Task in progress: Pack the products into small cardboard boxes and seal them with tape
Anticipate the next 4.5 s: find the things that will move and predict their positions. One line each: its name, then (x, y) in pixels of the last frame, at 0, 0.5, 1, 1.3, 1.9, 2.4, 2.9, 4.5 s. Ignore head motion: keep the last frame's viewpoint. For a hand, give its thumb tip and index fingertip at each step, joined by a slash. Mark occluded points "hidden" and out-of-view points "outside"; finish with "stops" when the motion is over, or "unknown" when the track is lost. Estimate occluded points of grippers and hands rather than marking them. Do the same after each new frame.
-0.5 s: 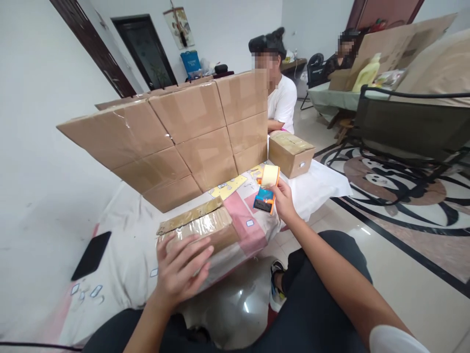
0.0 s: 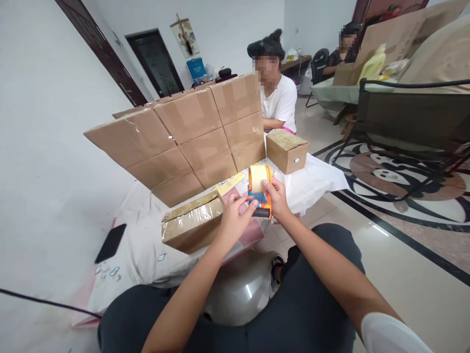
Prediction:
orange and blue tape dispenser: (259, 191) (270, 183) (266, 202) (263, 215) (262, 188) stops
strip of clear tape: hidden (278, 213) (244, 222) (231, 243) (203, 226) (195, 230) (181, 219) hidden
left hand: (255, 204)/(255, 201) (276, 220)/(282, 227) (262, 235)/(265, 242) (231, 252)/(235, 255) (205, 226)/(210, 237) (195, 234)/(202, 241) (189, 240)/(193, 241) (192, 235)/(190, 226)
right hand: (264, 180)/(262, 187) (281, 171)/(275, 183) unknown

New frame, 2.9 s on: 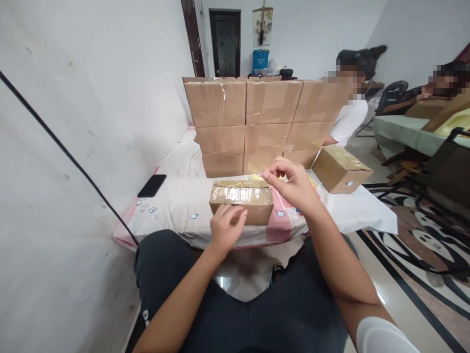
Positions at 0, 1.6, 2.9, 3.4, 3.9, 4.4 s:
left hand: (242, 213)/(242, 216) (242, 210)/(244, 201) (244, 214)/(246, 204) (244, 214)/(246, 204) (239, 217)/(245, 204) (241, 218)/(242, 205)
right hand: (263, 172)/(269, 182) (295, 170)/(293, 172) (261, 175)/(258, 177) (266, 176)/(263, 178) (278, 198)/(277, 201) (271, 201)/(267, 203)

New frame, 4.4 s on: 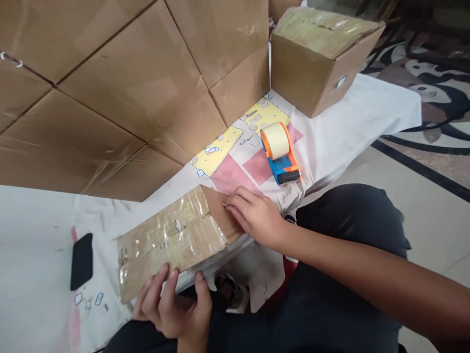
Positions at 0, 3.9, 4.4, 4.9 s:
small taped cardboard box: (176, 240) (156, 250) (166, 200) (281, 119)
right hand: (230, 205)/(228, 207) (206, 289)/(197, 194) (235, 245)/(279, 113) (307, 169)/(447, 38)

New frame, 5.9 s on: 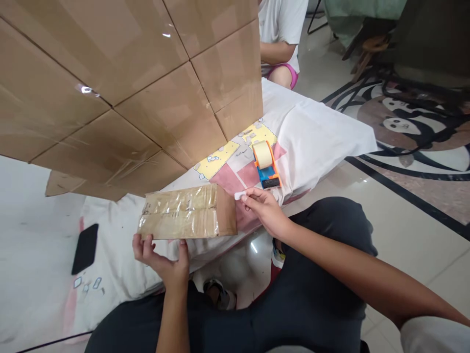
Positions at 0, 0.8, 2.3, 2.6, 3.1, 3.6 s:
small taped cardboard box: (187, 213) (186, 216) (384, 50) (346, 101) (314, 92) (258, 80)
small white label sticker: (239, 195) (228, 212) (447, 124) (360, 126) (309, 108) (272, 94)
right hand: (239, 198)/(241, 201) (232, 216)/(222, 215) (328, 139)/(334, 101) (330, 132)/(342, 113) (308, 140)/(354, 96) (278, 101)/(304, 67)

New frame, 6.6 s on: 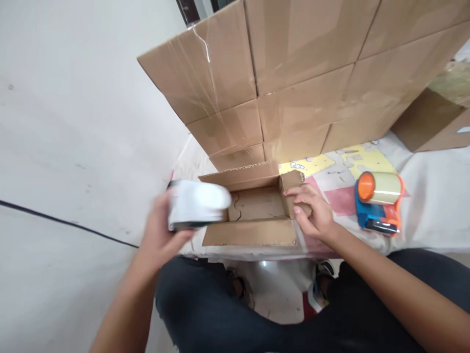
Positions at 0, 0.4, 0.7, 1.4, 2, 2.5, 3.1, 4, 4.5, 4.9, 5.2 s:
orange and blue tape dispenser: (379, 203) (379, 203) (379, 203) (379, 203) (379, 203) (379, 203) (379, 203) (358, 208) (354, 326) (341, 290) (351, 276)
small cardboard box: (253, 206) (246, 220) (248, 215) (249, 207) (257, 191) (256, 190) (262, 199) (259, 207) stops
white and black product pouch: hidden (250, 209) (253, 204) (255, 202) (255, 198) hidden hidden hidden hidden hidden hidden
right hand: (294, 208)/(291, 207) (291, 222)/(287, 227) (293, 212)/(289, 216) (288, 206)/(290, 205) (302, 204)/(312, 170) (297, 183)/(299, 153) (293, 201)/(287, 174) (356, 203)/(354, 202) (371, 329)/(326, 271) (378, 297)/(333, 256) (374, 294)/(333, 267)

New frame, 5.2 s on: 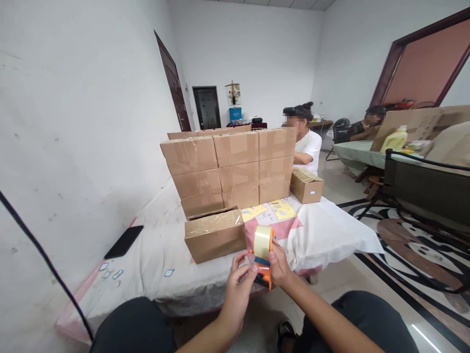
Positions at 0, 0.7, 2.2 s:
orange and blue tape dispenser: (263, 256) (272, 239) (275, 230)
strip of clear tape: hidden (265, 270) (243, 258)
left hand: (258, 266)/(260, 277) (268, 278)/(268, 295) (246, 258)/(244, 262)
right hand: (268, 254)/(257, 258) (284, 220)/(275, 232) (283, 212)/(275, 224)

